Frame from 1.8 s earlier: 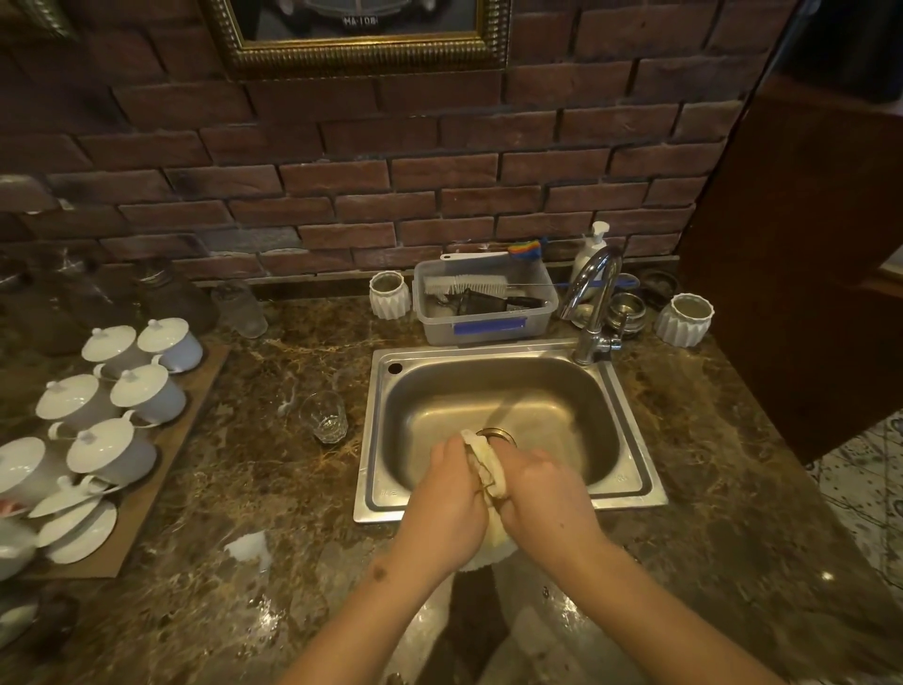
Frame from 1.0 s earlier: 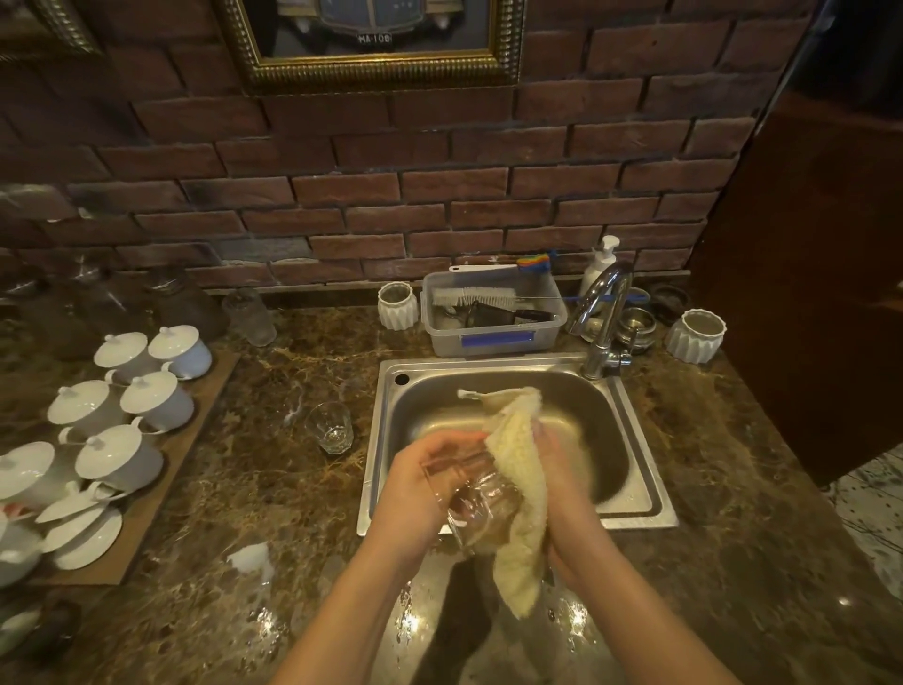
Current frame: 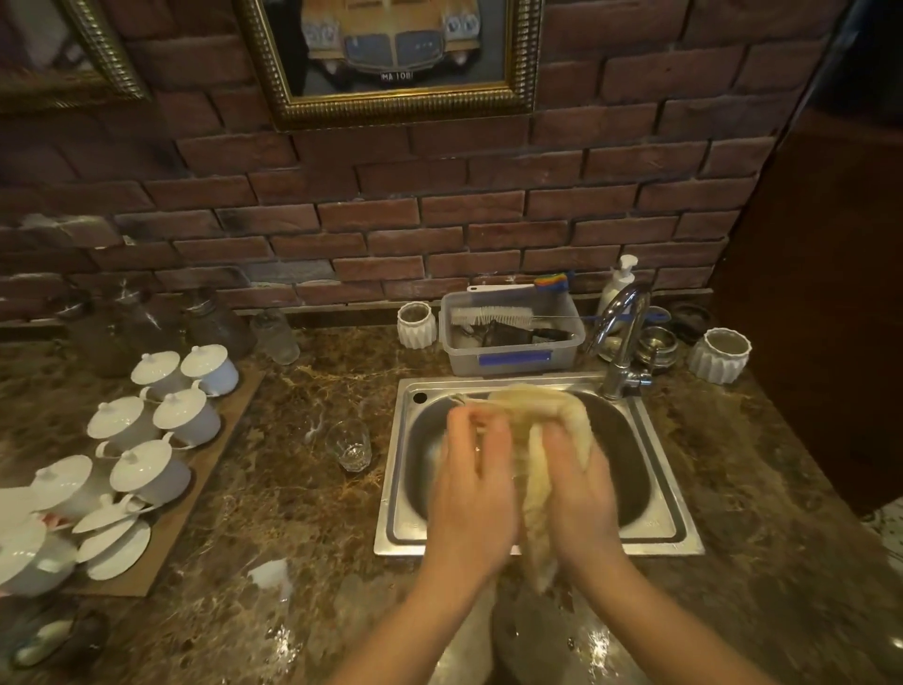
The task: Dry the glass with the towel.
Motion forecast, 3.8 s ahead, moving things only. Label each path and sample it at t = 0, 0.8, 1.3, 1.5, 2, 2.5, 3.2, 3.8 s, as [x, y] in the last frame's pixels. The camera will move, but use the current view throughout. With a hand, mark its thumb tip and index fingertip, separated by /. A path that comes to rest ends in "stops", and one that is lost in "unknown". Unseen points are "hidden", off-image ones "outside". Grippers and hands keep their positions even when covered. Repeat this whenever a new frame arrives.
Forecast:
clear drinking glass: [501, 452] [531, 465] [532, 481] [503, 473] [479, 455] [489, 480] [475, 458] [481, 461]
pale yellow towel: [539, 466] [543, 575] [533, 615] [525, 583] [515, 483] [480, 544] [450, 494] [476, 490]
left hand: [500, 416]/[511, 421] [582, 470]/[526, 377] [583, 545]/[528, 425] [549, 522]/[499, 426] [511, 511]/[485, 440] [473, 413]/[496, 443] [455, 407]/[475, 413] [438, 376]/[484, 375]
right hand: [544, 415]/[512, 415] [550, 430]/[508, 463] [533, 473]/[512, 484] [537, 454]/[499, 476] [507, 458]/[485, 440] [479, 615]/[454, 496] [421, 534]/[416, 496] [482, 523]/[424, 441]

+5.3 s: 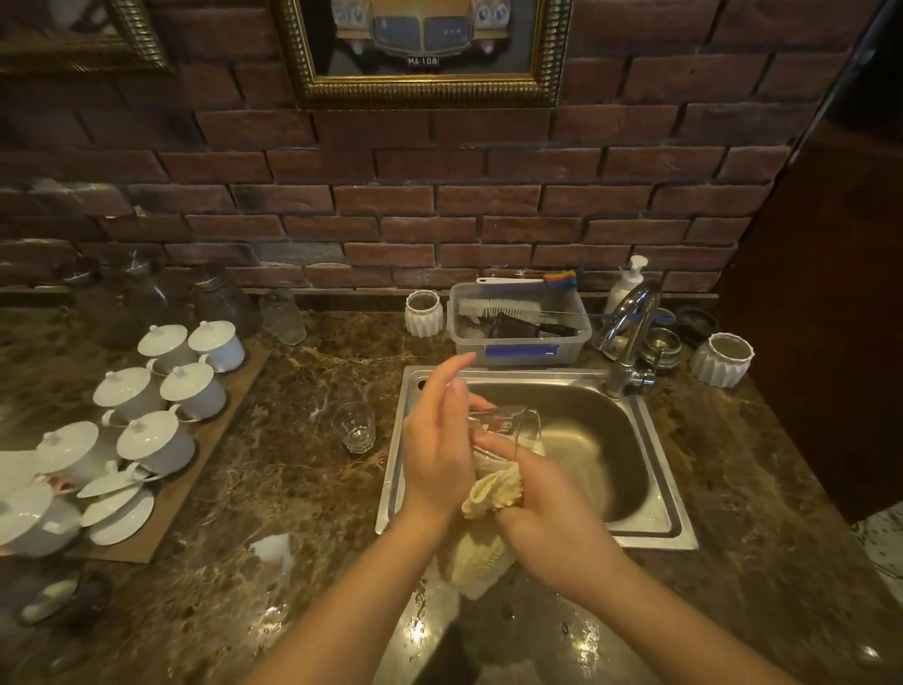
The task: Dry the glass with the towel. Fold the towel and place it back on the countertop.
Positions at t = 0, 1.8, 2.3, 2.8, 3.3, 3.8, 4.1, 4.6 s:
clear drinking glass: [501, 441] hidden hidden [301, 426] stops
pale yellow towel: [485, 520] hidden hidden hidden [539, 522] [530, 530] [524, 540] [506, 532]

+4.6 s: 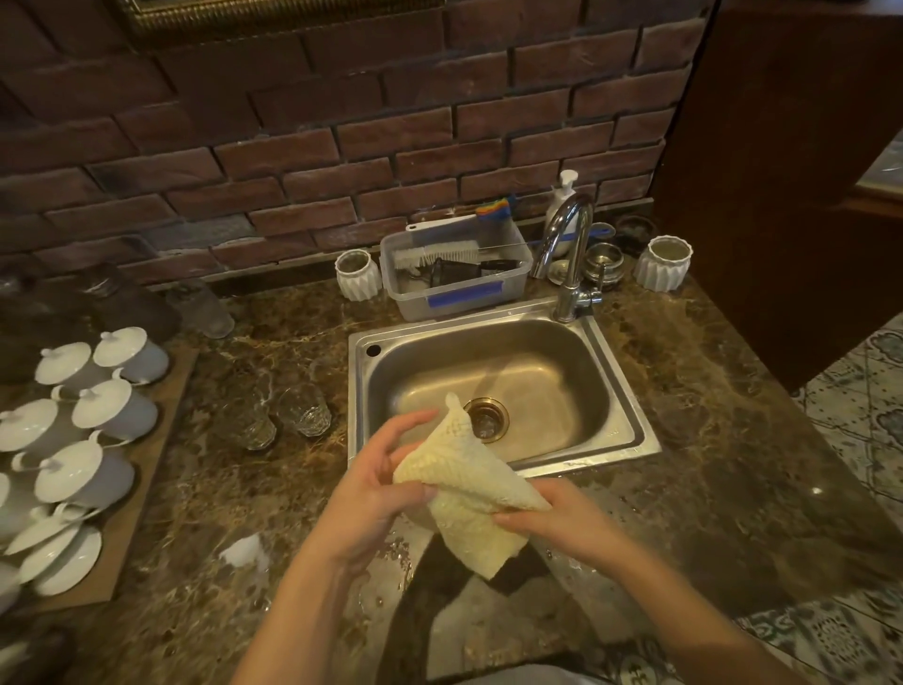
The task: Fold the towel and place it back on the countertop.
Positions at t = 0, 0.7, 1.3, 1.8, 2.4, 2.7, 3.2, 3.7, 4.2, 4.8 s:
pale yellow towel: [467, 487] [457, 506] [440, 491] [429, 494] [463, 500] [504, 533] [483, 491] [467, 546] [445, 531] [458, 461]
left hand: [442, 500]/[442, 417] [396, 432]/[392, 408] [417, 440]/[416, 421] [391, 442]/[384, 424] [416, 485]/[403, 466] [481, 499]/[448, 457] [385, 461]/[446, 460] [441, 495]/[423, 474] [413, 490]/[382, 428] [382, 422]/[380, 384]
right hand: [497, 519]/[490, 504] [502, 486]/[493, 486] [497, 464]/[496, 455] [476, 470]/[468, 487] [483, 471]/[476, 434] [484, 466]/[472, 427] [497, 445]/[481, 391] [509, 505]/[501, 513] [469, 532]/[471, 534] [526, 421]/[505, 420]

